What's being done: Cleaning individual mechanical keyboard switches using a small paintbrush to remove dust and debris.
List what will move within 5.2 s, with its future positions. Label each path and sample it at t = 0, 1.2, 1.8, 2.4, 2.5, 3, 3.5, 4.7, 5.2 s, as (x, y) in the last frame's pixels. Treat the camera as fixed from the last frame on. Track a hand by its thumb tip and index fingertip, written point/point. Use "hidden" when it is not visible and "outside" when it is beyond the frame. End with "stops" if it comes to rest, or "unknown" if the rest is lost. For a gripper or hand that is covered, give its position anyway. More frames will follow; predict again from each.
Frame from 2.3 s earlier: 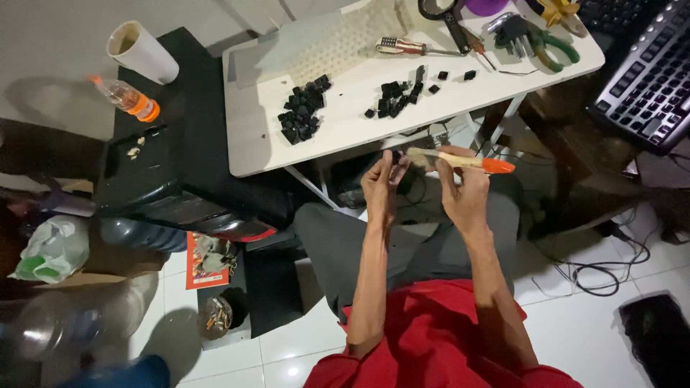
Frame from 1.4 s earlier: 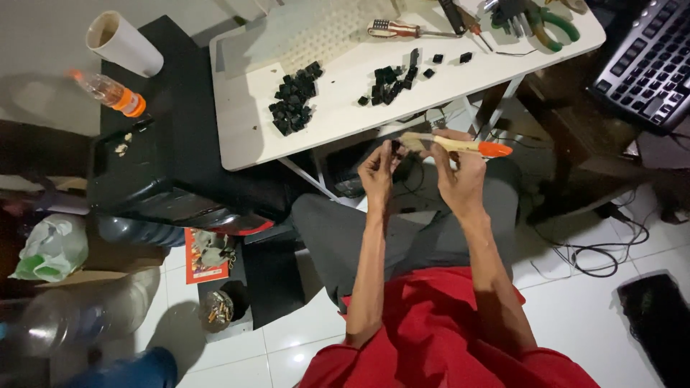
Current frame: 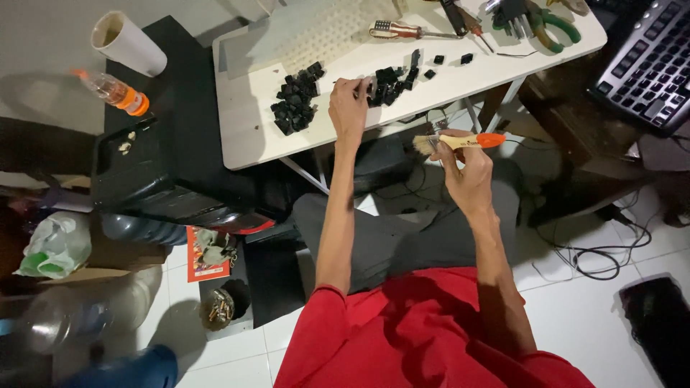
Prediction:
wooden paintbrush with orange tip: (458, 141) (452, 146) (422, 151) (419, 157) (425, 156) (424, 155) (442, 157) (447, 152) (422, 156)
black keycap: hidden (325, 109) (385, 151) (389, 156) (392, 156) (394, 158) (391, 155) stops
left hand: (369, 78)/(363, 82) (328, 113)/(323, 104) (390, 159)/(384, 138) (389, 163)/(379, 128) (392, 164)/(382, 130) (397, 165)/(390, 129) (395, 160)/(384, 127) (388, 155)/(375, 125) (389, 159)/(378, 129)
right hand: (440, 142)/(438, 135) (435, 148)/(433, 139) (410, 154)/(410, 149) (407, 154)/(411, 150) (409, 150)/(412, 149) (410, 154)/(412, 152) (423, 156)/(419, 151) (426, 150)/(424, 144) (415, 153)/(421, 149)

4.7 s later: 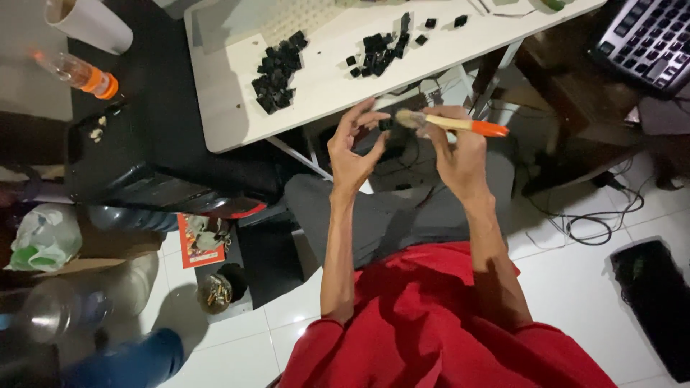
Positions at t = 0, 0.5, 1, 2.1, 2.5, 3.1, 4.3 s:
wooden paintbrush with orange tip: (451, 123) (424, 129) (459, 113) (419, 126) (424, 127) (436, 131) (433, 134)
left hand: (387, 130)/(372, 96) (388, 134)/(375, 101) (387, 132)/(377, 107) (394, 135)/(383, 104) (387, 135)/(390, 118) stops
right hand: (428, 122)/(426, 115) (415, 125)/(423, 121) (438, 114)/(434, 103) (394, 131)/(404, 132) (406, 124)/(404, 128) (415, 123)/(421, 120) (409, 135)/(406, 123)

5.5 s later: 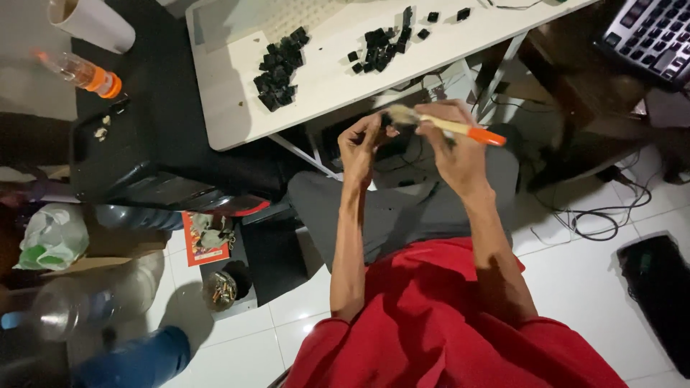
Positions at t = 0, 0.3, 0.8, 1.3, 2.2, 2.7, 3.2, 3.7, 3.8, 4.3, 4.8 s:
wooden paintbrush with orange tip: (446, 125) (433, 124) (445, 117) (435, 121) (444, 107) (445, 121) (460, 119) (460, 114) (457, 118) stops
black keycap: (385, 119) (386, 121) (382, 116) (386, 121) (390, 115) (389, 121) (392, 121) (340, 79) (341, 74) (357, 62) (361, 58)
left hand: (378, 119)/(385, 114) (380, 120)/(384, 116) (375, 118)/(380, 112) (384, 121)/(389, 113) (398, 113)/(402, 112) (395, 115)/(400, 116) (396, 115)/(400, 119) (356, 75)/(351, 65) (360, 70)/(353, 63) (366, 62)/(364, 61) (308, 61)/(298, 54)
right hand: (419, 123)/(415, 115) (410, 122)/(410, 119) (425, 117)/(417, 111) (420, 123)/(418, 123) (427, 110)/(421, 103) (423, 121)/(417, 115) (438, 115)/(429, 113) (446, 107)/(441, 104) (439, 113)/(438, 108) (437, 114)/(435, 112) (438, 115)/(434, 114)

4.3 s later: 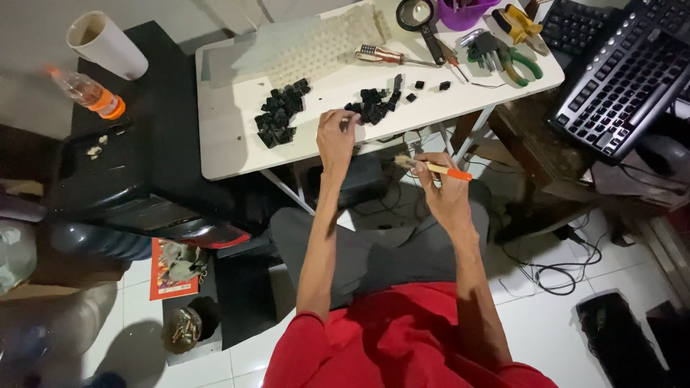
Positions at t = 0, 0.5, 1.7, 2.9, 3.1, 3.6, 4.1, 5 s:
wooden paintbrush with orange tip: (433, 168) (433, 168) (435, 165) (424, 168) (431, 167) (420, 167) (411, 169) (424, 175)
black keycap: hidden hidden (292, 108) (373, 169) (379, 170) (377, 172) (377, 178) (382, 174)
left hand: (356, 114)/(354, 113) (302, 108)/(295, 101) (301, 104)/(290, 94) (376, 173)/(367, 148) (380, 175)/(369, 150) (373, 172)/(377, 162) (377, 174)/(379, 172) (380, 170)/(385, 171)
right hand: (418, 162)/(417, 161) (419, 163)/(415, 162) (419, 162)/(418, 159) (405, 172)/(405, 164) (412, 170)/(408, 162) (406, 171)/(405, 166) (398, 168)/(399, 165) (406, 175)/(404, 168)

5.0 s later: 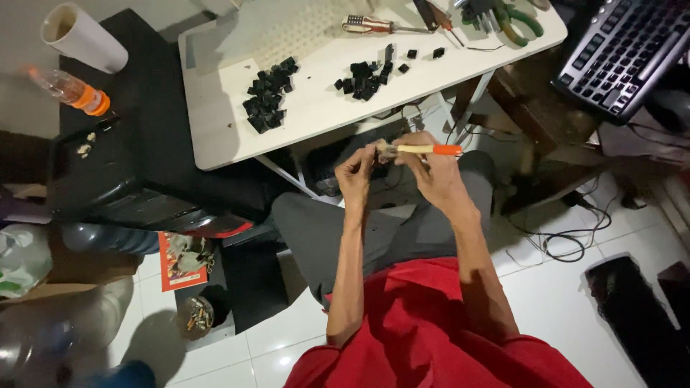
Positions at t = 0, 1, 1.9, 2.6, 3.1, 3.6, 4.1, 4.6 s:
wooden paintbrush with orange tip: (418, 150) (405, 149) (408, 148) (400, 154) (406, 154) (438, 145) (412, 147) (429, 154)
left hand: (374, 148)/(379, 149) (365, 142)/(371, 145) (369, 146)/(370, 155) (374, 145)/(377, 165) (377, 156)/(379, 147) stops
right hand: (399, 152)/(397, 144) (394, 154)/(391, 148) (394, 149)/(390, 144) (377, 161)/(390, 156) (379, 160)/(388, 152) (416, 138)/(412, 133) (393, 147)/(393, 140) (404, 156)/(402, 148)

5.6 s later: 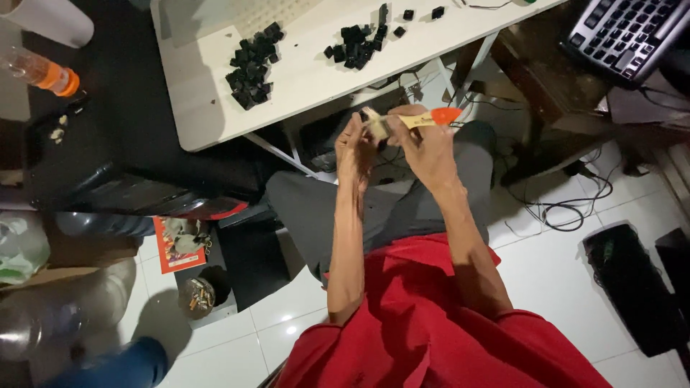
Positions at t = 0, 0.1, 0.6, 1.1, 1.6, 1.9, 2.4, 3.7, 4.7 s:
wooden paintbrush with orange tip: (414, 121) (414, 121) (433, 116) (434, 117) (434, 119) (434, 117) (423, 120) (424, 124) (409, 127)
black keycap: (363, 116) (361, 117) (325, 79) (333, 69) stops
black keycap: hidden hidden hidden hidden (272, 64) (299, 73) (358, 119) (366, 121) (367, 119)
left hand: (343, 127)/(346, 117) (353, 116)/(361, 111) (334, 77)/(325, 73) (291, 67)/(284, 58) (279, 64)/(272, 61) (308, 80)/(292, 60) (365, 125)/(355, 106) (363, 127)/(351, 108) (365, 125)/(357, 112)
right hand: (390, 121)/(390, 117) (393, 122)/(395, 120) (412, 112)/(410, 112) (414, 118)/(414, 114) (413, 119)/(413, 115) (411, 117)/(411, 109) (392, 119)/(393, 109) (402, 123)/(403, 118) (391, 127)/(391, 118)

